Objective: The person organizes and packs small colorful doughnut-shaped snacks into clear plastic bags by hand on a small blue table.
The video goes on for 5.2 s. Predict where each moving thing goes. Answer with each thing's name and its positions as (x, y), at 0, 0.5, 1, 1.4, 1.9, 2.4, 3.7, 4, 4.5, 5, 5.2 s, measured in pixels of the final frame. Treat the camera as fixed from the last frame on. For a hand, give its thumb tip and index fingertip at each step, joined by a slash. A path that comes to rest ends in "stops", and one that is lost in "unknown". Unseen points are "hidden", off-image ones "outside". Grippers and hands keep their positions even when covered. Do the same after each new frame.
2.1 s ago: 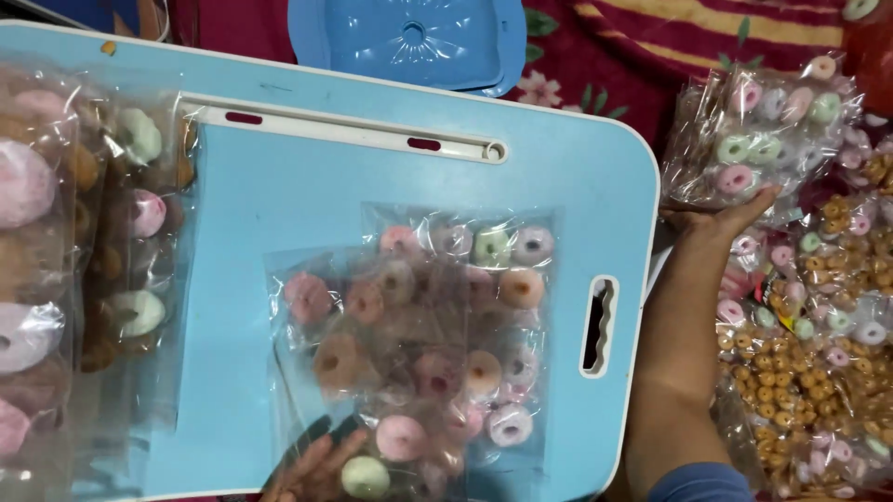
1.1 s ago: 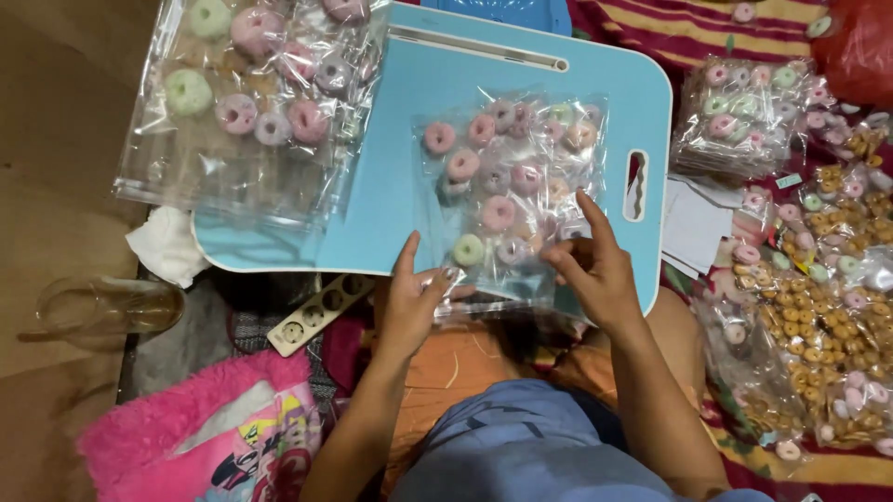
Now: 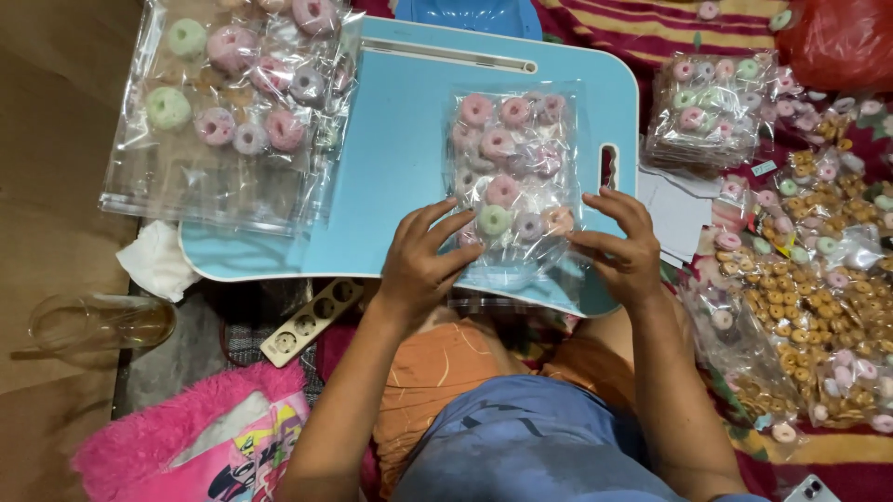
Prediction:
clear bag of pastel doughnut snacks: (513, 188) (568, 370) (517, 183) (516, 201) (518, 219) (516, 220) (697, 215) (663, 229) (662, 224) stops
left hand: (476, 249)/(477, 251) (479, 240)/(491, 243) (458, 241)/(460, 243) (456, 277)/(474, 264) (446, 232)/(457, 223) (449, 227)/(437, 199) (439, 234)/(434, 210) (443, 235)/(441, 219) (451, 238)/(450, 221) stops
right hand: (568, 241)/(569, 234) (719, 252)/(707, 246) (613, 248)/(601, 245) (603, 287)/(608, 261) (599, 230)/(598, 218) (577, 224)/(598, 201) (732, 232)/(743, 229) (672, 248)/(678, 244) (698, 208)/(695, 203) (650, 218)/(659, 207) (673, 216)/(675, 211)

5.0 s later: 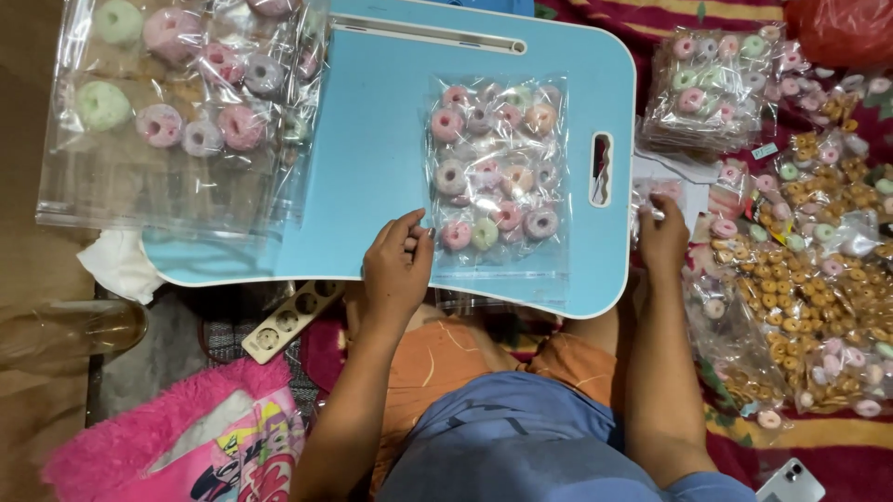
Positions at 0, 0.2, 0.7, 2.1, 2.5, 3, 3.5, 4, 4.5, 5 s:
clear bag of pastel doughnut snacks: (497, 187) (497, 187) (496, 195) (496, 212) (493, 213) (496, 210) (494, 206) (480, 203) (630, 160) (676, 200)
left hand: (423, 233)/(423, 215) (431, 232)/(422, 215) (442, 248)/(429, 220) (446, 291)/(439, 298) (446, 274)/(442, 281) (435, 258)/(432, 281) (436, 250)/(435, 270) (433, 257)/(429, 238) (392, 235)/(382, 208) (406, 244)/(395, 219)
right hand: (643, 206)/(653, 194) (666, 208)/(668, 202) (571, 240)/(571, 244) (580, 278)/(587, 278) (570, 270)/(570, 264) (564, 248)/(565, 258) (531, 276)/(529, 276) (473, 261)/(452, 243) (710, 198)/(704, 189) (694, 227)/(684, 218)

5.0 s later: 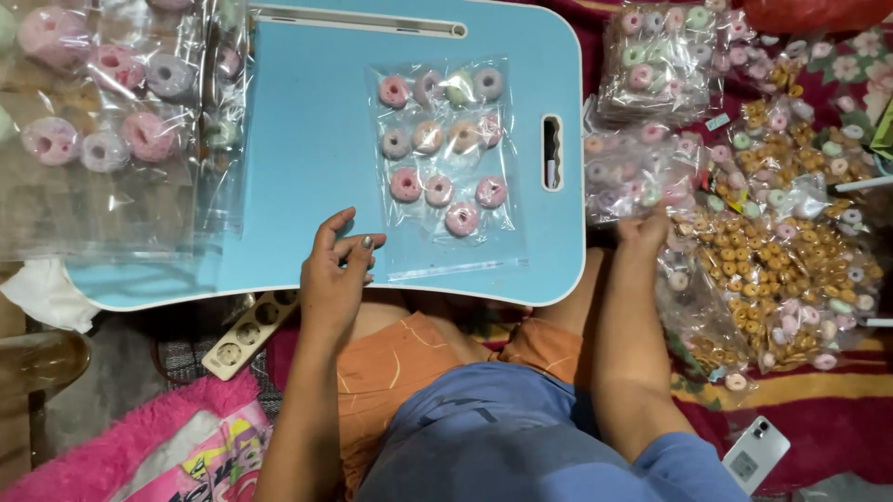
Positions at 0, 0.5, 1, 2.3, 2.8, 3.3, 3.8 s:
clear bag of pastel doughnut snacks: (446, 163) (446, 163) (446, 163) (434, 162) (438, 190) (455, 249) (462, 355)
left hand: (367, 239)/(354, 214) (371, 240)/(359, 218) (415, 254)/(387, 220) (412, 266)/(392, 218) (401, 305)/(411, 271) (430, 307)/(427, 304) (422, 301)/(422, 288)
right hand: (661, 199)/(651, 190) (640, 210)/(634, 216) (635, 198)/(639, 185) (492, 267)/(489, 243) (534, 284)/(516, 260) (604, 280)/(594, 280) (551, 271)/(542, 213)

